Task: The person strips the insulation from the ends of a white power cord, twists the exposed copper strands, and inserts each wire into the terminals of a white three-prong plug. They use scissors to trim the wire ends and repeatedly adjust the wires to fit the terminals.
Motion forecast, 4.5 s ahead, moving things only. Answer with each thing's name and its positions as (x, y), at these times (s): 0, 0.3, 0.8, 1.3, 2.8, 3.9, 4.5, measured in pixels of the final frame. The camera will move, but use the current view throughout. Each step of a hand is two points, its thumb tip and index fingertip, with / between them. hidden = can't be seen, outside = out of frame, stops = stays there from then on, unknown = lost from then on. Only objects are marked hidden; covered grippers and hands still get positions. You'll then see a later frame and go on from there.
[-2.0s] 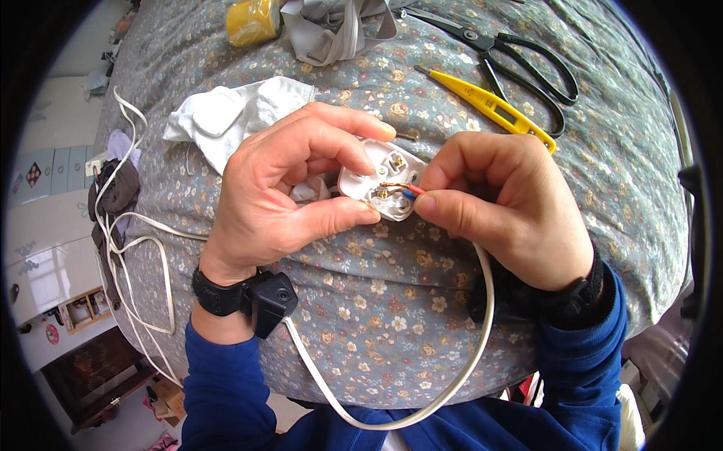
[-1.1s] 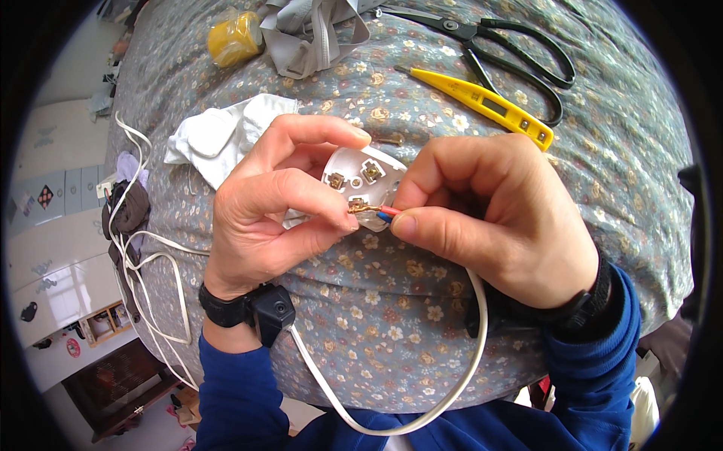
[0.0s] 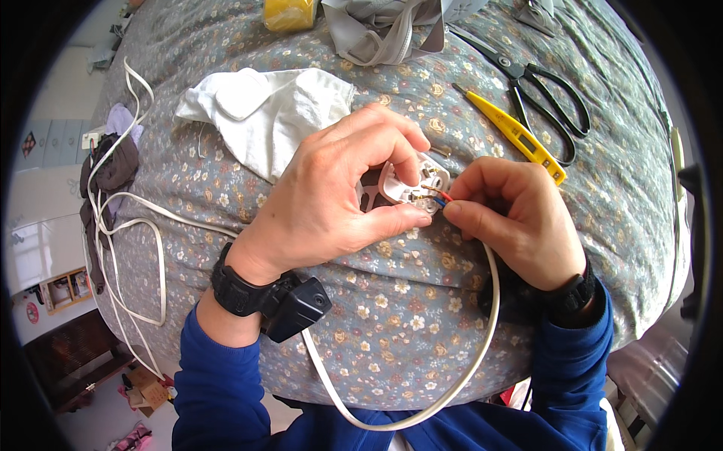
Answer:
white plug body with brass terminals: (416, 184) (420, 182) (406, 184) (400, 174) (380, 170) (383, 169) (392, 177)
white power cord: (495, 310) (494, 311) (491, 312) (486, 311) (486, 310) (476, 313) (506, 291)
left hand: (411, 219)/(404, 189) (406, 230)/(405, 206) (392, 217)/(401, 181) (368, 205)/(381, 179) (360, 203)/(361, 183) (366, 199)/(374, 182) (367, 199)/(373, 186)
right hand: (451, 211)/(453, 206) (449, 212)/(454, 207) (444, 208)/(452, 206) (440, 204)/(445, 204) (437, 199)/(445, 196) (420, 201)/(428, 196) (446, 186)/(438, 184)

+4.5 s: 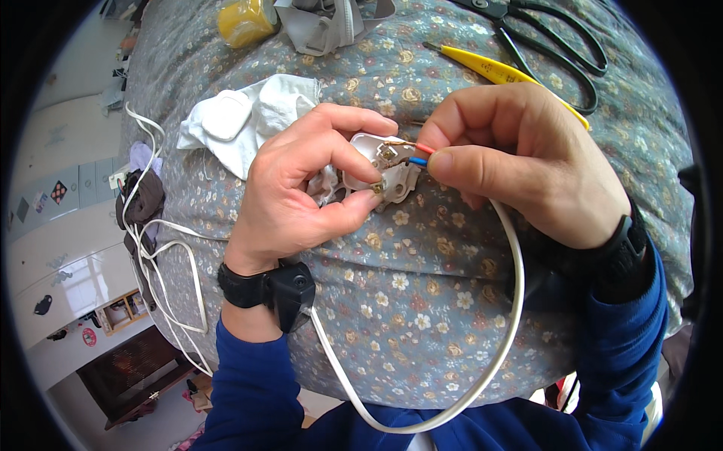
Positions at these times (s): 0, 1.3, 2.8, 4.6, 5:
white power cord: (520, 288) (508, 335) (511, 333) (527, 333) (526, 330)
left hand: (365, 192)/(364, 179) (392, 209)/(379, 193) (406, 201)/(393, 186) (365, 164)/(388, 190) (417, 199)/(400, 191)
right hand: (426, 167)/(426, 165) (427, 226)/(415, 197) (423, 229)/(448, 225) (444, 203)/(450, 215) (443, 197)/(456, 222)

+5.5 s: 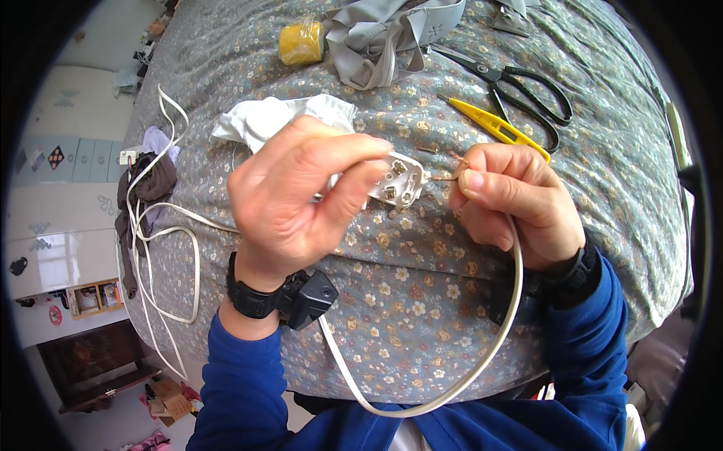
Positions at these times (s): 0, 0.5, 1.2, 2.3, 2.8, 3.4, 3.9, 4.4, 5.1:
white power cord: (519, 288) (510, 293) (509, 294) (496, 295) (485, 307) (497, 296) (493, 301) (491, 304) (487, 307)
left hand: (373, 158)/(371, 143) (411, 188)/(426, 173) (407, 186)/(418, 179) (398, 193)/(413, 182) (409, 199)/(412, 205) (416, 205)/(414, 184) (411, 196)/(410, 189) (403, 182)/(417, 187) (404, 205)/(403, 173)
right hand: (471, 168)/(460, 199) (448, 190)/(448, 218) (447, 194)/(449, 218) (446, 202)/(451, 203) (456, 218)/(448, 198) (453, 196)/(458, 198) (445, 205)/(453, 203) (448, 208)/(451, 199) (443, 199)/(448, 196)

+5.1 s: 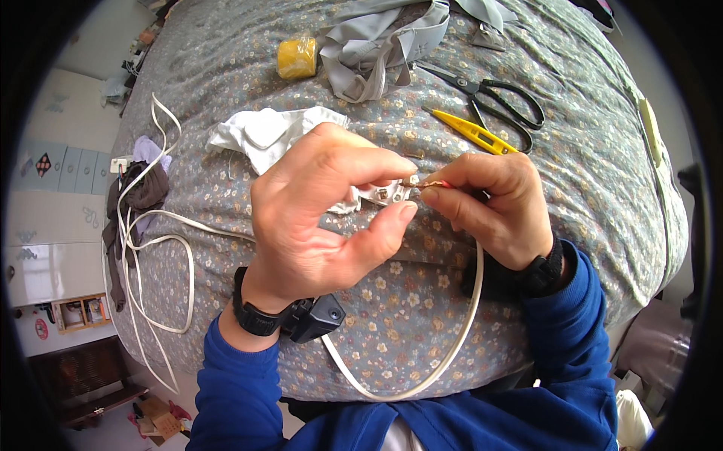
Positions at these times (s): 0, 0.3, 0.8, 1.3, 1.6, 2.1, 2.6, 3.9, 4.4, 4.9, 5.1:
white power cord: (477, 291) (477, 296) (474, 302) (480, 296) (472, 304) (480, 287) (436, 324) (342, 298) (344, 291) (411, 297) (422, 293)
black scissors: (469, 87) (469, 87) (469, 87) (469, 87) (469, 87) (469, 87) (469, 87) (528, 66) (477, 49) (412, 110) (431, 95)
left hand: (399, 200)/(399, 171) (398, 194)/(414, 183) (399, 194)/(391, 199) (413, 191)/(397, 180) (397, 187)/(387, 195) (384, 145)/(401, 174) (337, 162)/(383, 159) (226, 160)/(266, 133) (248, 167)/(275, 138) (319, 178)/(325, 140) (357, 197)/(368, 142)
right hand: (430, 197)/(435, 195) (424, 204)/(431, 200) (427, 210)/(423, 195) (431, 208)/(433, 206) (426, 215)/(423, 197) (441, 176)/(451, 178) (497, 99)/(509, 83) (525, 86)/(529, 73) (489, 107)/(483, 77) (398, 225)/(405, 173) (398, 201)/(400, 166)

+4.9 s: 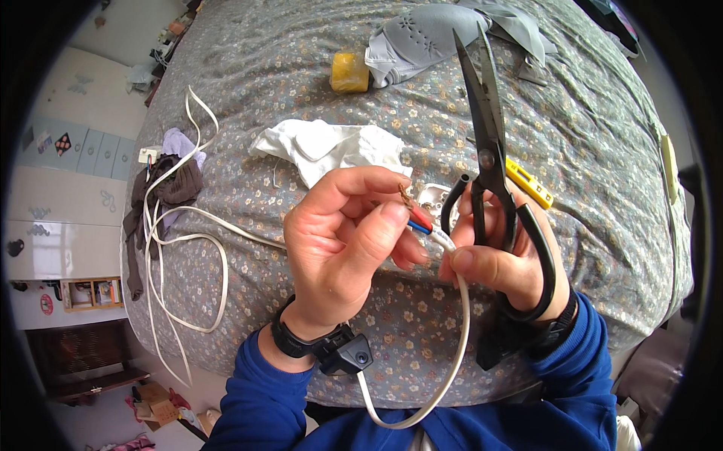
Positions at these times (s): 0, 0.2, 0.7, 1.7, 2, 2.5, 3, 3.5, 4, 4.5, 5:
white power cord: (464, 321) (469, 316) (311, 327) (370, 384) (420, 392) (423, 377) (426, 388) (404, 340) (381, 336) (403, 334) (406, 334)
black scissors: (489, 161) (504, 149) (478, 192) (493, 289) (524, 329) (541, 316) (573, 184) (540, 84) (482, 194) (433, 214) (433, 212)
left hand: (396, 209)/(400, 171) (433, 233)/(438, 178) (322, 170)/(359, 184) (456, 283)/(459, 293) (511, 320)/(504, 330) (502, 302)/(499, 310) (488, 322)/(486, 202) (441, 235)/(461, 227) (366, 196)/(391, 171) (384, 198)/(394, 202) (382, 199)/(393, 204)
right hand: (457, 257)/(463, 208) (459, 235)/(458, 199) (491, 279)/(470, 200) (483, 368)/(491, 295) (510, 373)/(520, 357) (528, 347)/(527, 339) (517, 291)/(517, 230) (497, 162)/(490, 118) (458, 293)/(461, 197) (419, 319)/(447, 218) (415, 315)/(451, 214)

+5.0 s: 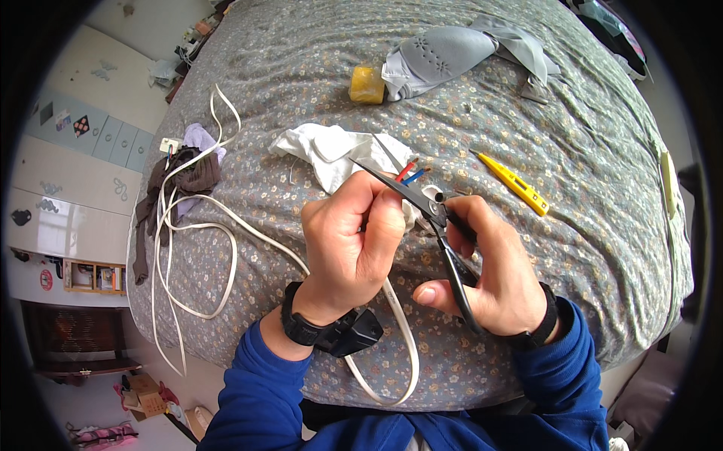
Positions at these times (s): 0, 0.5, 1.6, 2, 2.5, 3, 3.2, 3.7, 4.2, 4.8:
white power cord: (402, 318) (402, 320) (336, 312) (300, 313) (373, 313) (346, 313) (336, 310) (328, 315) (383, 347) (381, 348)
black scissors: (434, 211) (435, 216) (438, 216) (445, 234) (455, 206) (452, 213) (451, 215) (453, 219) (582, 193) (564, 197)
left hand: (388, 192)/(398, 198) (395, 194)/(399, 203) (378, 187)/(406, 223) (375, 213)/(390, 259) (417, 205)/(413, 188) (409, 205)/(425, 209) (406, 205)/(423, 218) (411, 215)/(421, 221) (439, 247)/(435, 240) (434, 239)/(425, 240)
right hand: (413, 303)/(450, 214) (414, 298)/(452, 236) (420, 299)/(450, 222) (433, 311)/(456, 224) (441, 275)/(473, 216) (443, 282)/(465, 216) (442, 287)/(465, 218) (452, 282)/(472, 217) (587, 226)/(602, 195) (507, 230)/(503, 221)

